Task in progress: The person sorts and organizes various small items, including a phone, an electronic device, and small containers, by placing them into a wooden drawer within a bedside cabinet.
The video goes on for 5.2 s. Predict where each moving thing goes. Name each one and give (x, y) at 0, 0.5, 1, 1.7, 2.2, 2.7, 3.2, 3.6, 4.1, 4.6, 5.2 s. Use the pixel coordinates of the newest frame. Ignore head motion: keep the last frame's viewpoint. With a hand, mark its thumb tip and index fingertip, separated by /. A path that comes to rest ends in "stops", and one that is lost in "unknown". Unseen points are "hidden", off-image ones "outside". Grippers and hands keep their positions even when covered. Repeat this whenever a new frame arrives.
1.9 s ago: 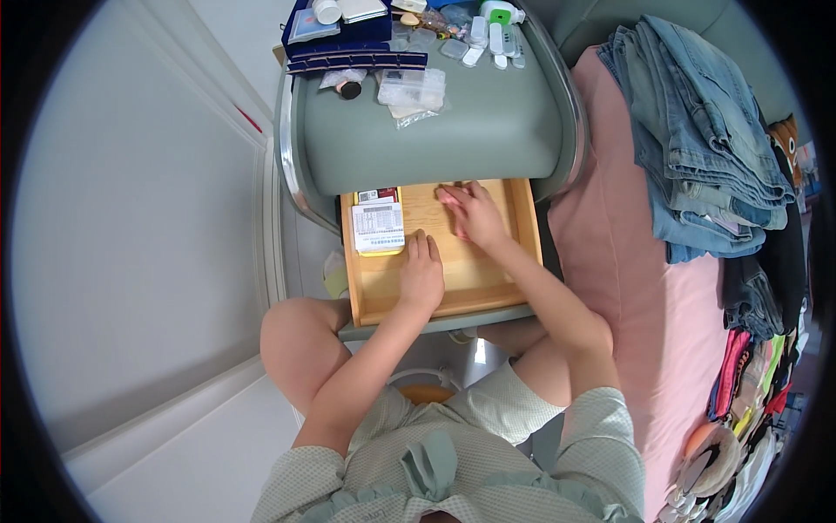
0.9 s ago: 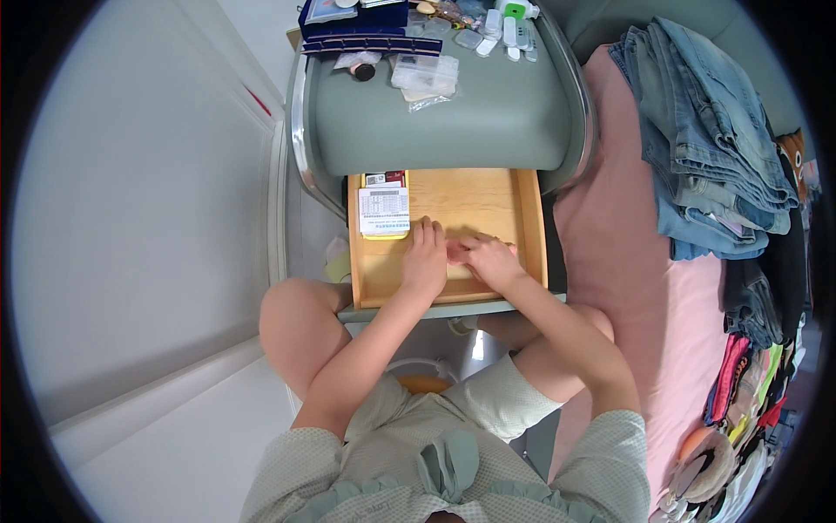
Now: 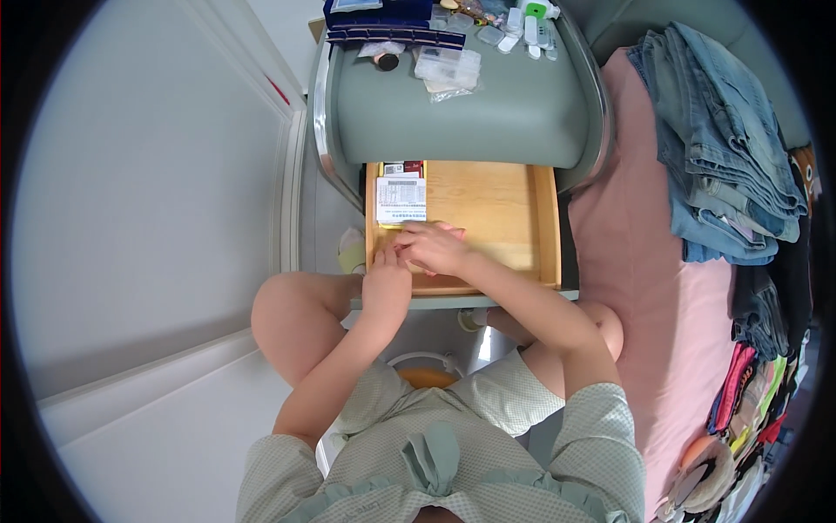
pink cloth: (431, 254) (479, 253) (430, 238) (505, 235) (515, 273) (470, 264) (542, 275) (495, 287) (470, 282) (386, 231) (373, 262)
left hand: (397, 268)/(398, 253) (441, 266)/(450, 263) (408, 248)/(411, 241) (459, 265)/(472, 256) (458, 265)/(468, 256) (436, 244)/(444, 236) (470, 264)/(474, 259) (466, 246)/(478, 251) (441, 262)/(457, 260) (369, 225)/(361, 215) (358, 259)/(363, 249)
right hand: (421, 260)/(409, 260) (485, 277)/(487, 279) (412, 272)/(407, 279) (509, 250)/(509, 253) (519, 275)/(510, 280) (430, 287)/(426, 287) (508, 287)/(511, 286) (501, 263)/(482, 265) (506, 269)/(489, 259) (400, 230)/(409, 217) (384, 260)/(374, 245)

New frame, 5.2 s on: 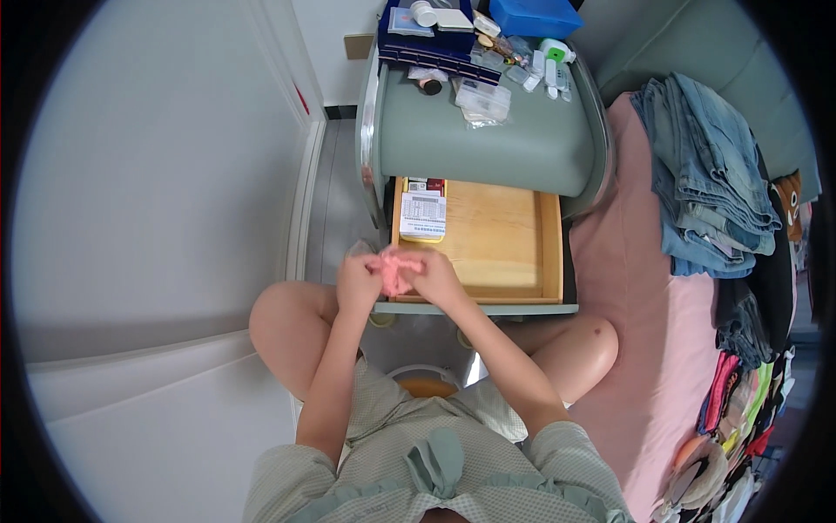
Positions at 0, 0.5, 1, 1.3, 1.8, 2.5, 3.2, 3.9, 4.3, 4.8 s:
pink cloth: (395, 271) (456, 339) (557, 226) (553, 280) (556, 287) (568, 112) (557, 111) stops
clear zip bag with white contents: (482, 118) (482, 118) (482, 118) (482, 118) (482, 118) (482, 118) (482, 118) (493, 119) (522, 127) (527, 134)
left hand: (377, 268)/(382, 258) (442, 330)/(444, 323) (544, 226)/(550, 218) (540, 278)/(547, 271) (540, 272)/(547, 268) (555, 130)/(561, 97) (478, 152)/(487, 121) (482, 150)/(480, 115) (492, 156)/(491, 114) (505, 135)/(514, 140)
right hand: (404, 269)/(396, 255) (456, 320)/(455, 317) (567, 222)/(565, 211) (560, 267)/(558, 266) (576, 266)/(564, 264) (578, 116)/(575, 107) (541, 146)/(540, 132) (509, 131)/(510, 134) (550, 136)/(537, 135) (553, 155)/(544, 155)

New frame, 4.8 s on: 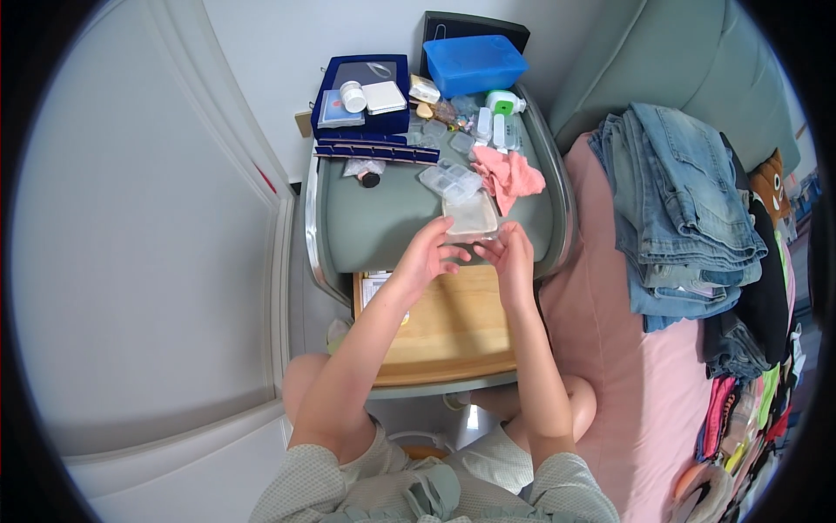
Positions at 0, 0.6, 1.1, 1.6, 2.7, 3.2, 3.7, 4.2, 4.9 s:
clear zip bag with white contents: (470, 217) (474, 269) (428, 299) (409, 325) (380, 284) stops
clear plastic compartment box: (451, 182) (451, 182) (451, 182) (451, 182) (451, 182) (451, 182) (451, 182) (451, 182) (451, 210)
left hand: (449, 220)/(462, 219) (462, 285)/(463, 270) (419, 305)/(421, 296) (414, 339)/(387, 305) (416, 326)/(400, 291) (416, 324)/(399, 287) (443, 320)/(430, 280) (455, 267)/(436, 219) (462, 279)/(434, 223)
right hand: (505, 228)/(496, 229) (495, 272)/(494, 261) (452, 302)/(452, 283) (425, 329)/(428, 304) (398, 280)/(409, 261) (400, 280)/(408, 263) (458, 282)/(458, 260) (474, 234)/(479, 207) (473, 240)/(482, 214)

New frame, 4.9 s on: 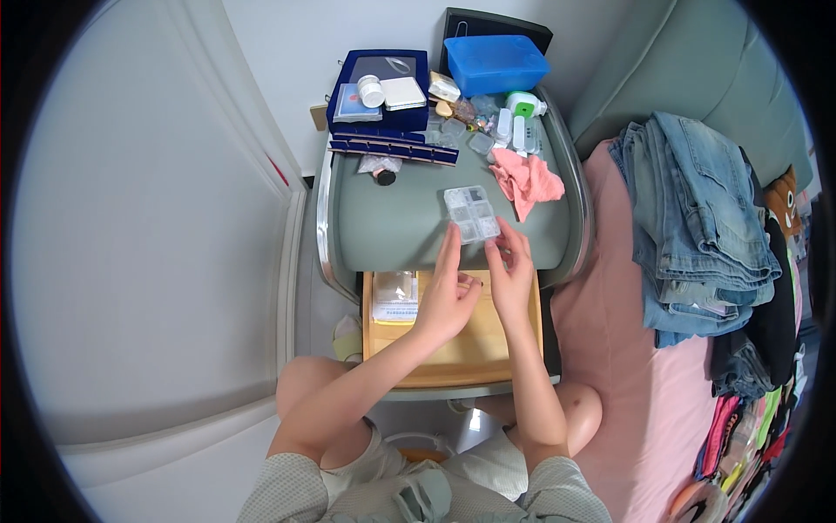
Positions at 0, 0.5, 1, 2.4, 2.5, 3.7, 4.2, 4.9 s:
clear plastic compartment box: (470, 213) (463, 282) (426, 303) (390, 287) (386, 288) hidden hidden hidden
small clear bag of beads: (380, 165) (380, 165) (380, 165) (380, 165) (380, 165) (380, 165) (384, 164) (413, 158)
left hand: (475, 284)/(449, 225) (460, 347)/(444, 291) (433, 351)/(418, 307) (423, 315)/(408, 274) (424, 316)/(414, 272) (379, 217)/(366, 181) (384, 206)/(373, 163) (385, 199)/(387, 177)
right hand: (488, 244)/(499, 218) (480, 301)/(485, 292) (442, 321)/(448, 306) (420, 281)/(420, 271) (423, 284)/(420, 273) (416, 217)/(411, 194) (408, 182)/(410, 164) (447, 160)/(446, 154)

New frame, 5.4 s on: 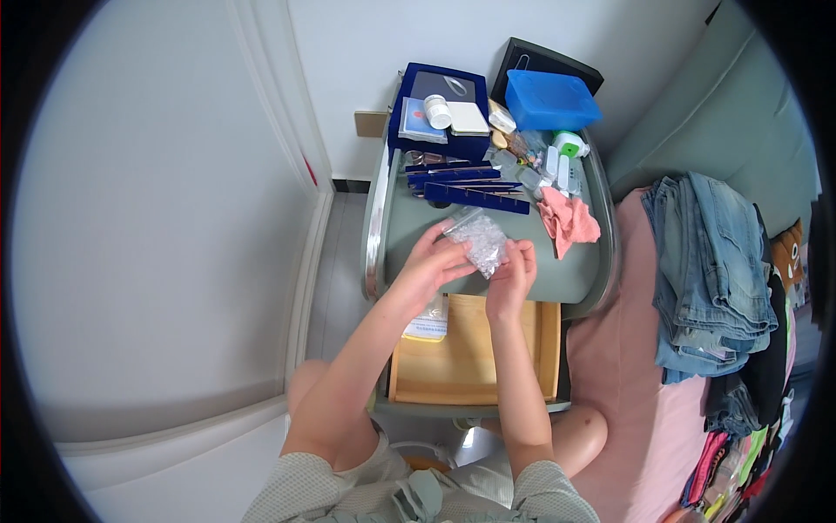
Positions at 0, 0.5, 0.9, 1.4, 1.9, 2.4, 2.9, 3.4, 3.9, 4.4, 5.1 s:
small clear bag of beads: (477, 239) (455, 249) (462, 285) (457, 330) (437, 327) (426, 306) (427, 301) (425, 296) (424, 303) stops
left hand: (462, 243)/(460, 223) (452, 266)/(437, 233) (448, 300)/(443, 261) (446, 344)/(442, 320) (428, 336)/(433, 306) (434, 325)/(422, 292) (430, 334)/(420, 294) (432, 342)/(425, 302) (446, 324)/(440, 314) (430, 205)/(422, 175) (426, 172)/(409, 130)
right hand: (511, 246)/(516, 248) (477, 272)/(490, 248) (469, 312)/(482, 286) (469, 348)/(478, 330) (448, 349)/(455, 322) (434, 308)/(441, 284) (427, 294)/(436, 286) (436, 305)/(441, 292) (449, 305)/(440, 298) (453, 218)/(450, 197) (440, 150)/(445, 146)

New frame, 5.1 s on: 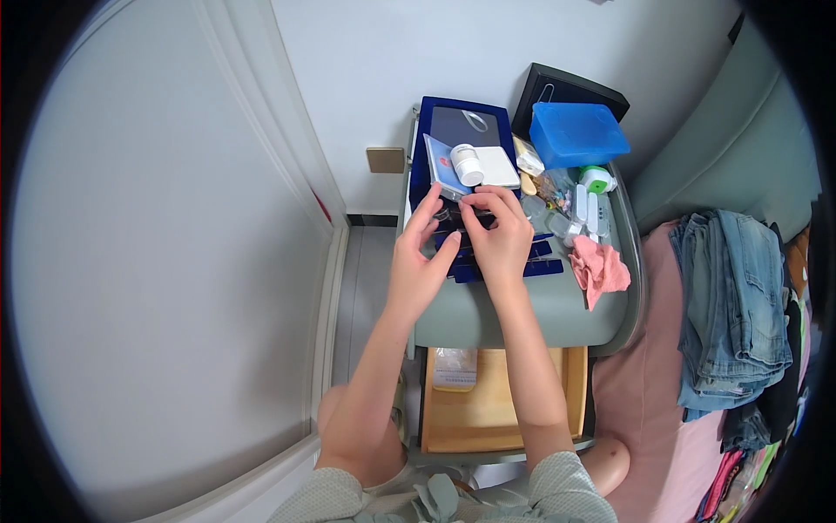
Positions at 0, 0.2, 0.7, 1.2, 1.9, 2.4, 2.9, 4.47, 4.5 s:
light blue card packet: (445, 171) (440, 180) (437, 228) (455, 301) (489, 389) (463, 355) (453, 347) (466, 363) (466, 363)
left hand: (454, 234)/(434, 185) (436, 229)/(421, 188) (416, 249)/(401, 211) (434, 330)/(419, 277) (473, 403)/(472, 365) (457, 377)/(444, 349) (460, 365)/(444, 337) (471, 313)/(471, 280) (468, 308)/(469, 275)
right hand: (468, 205)/(472, 201) (463, 208)/(469, 206) (465, 257)/(472, 258) (493, 326)/(500, 305) (508, 401)/(504, 389) (482, 361)/(477, 351) (467, 335)/(465, 331) (506, 315)/(501, 300) (507, 310)/(502, 295)

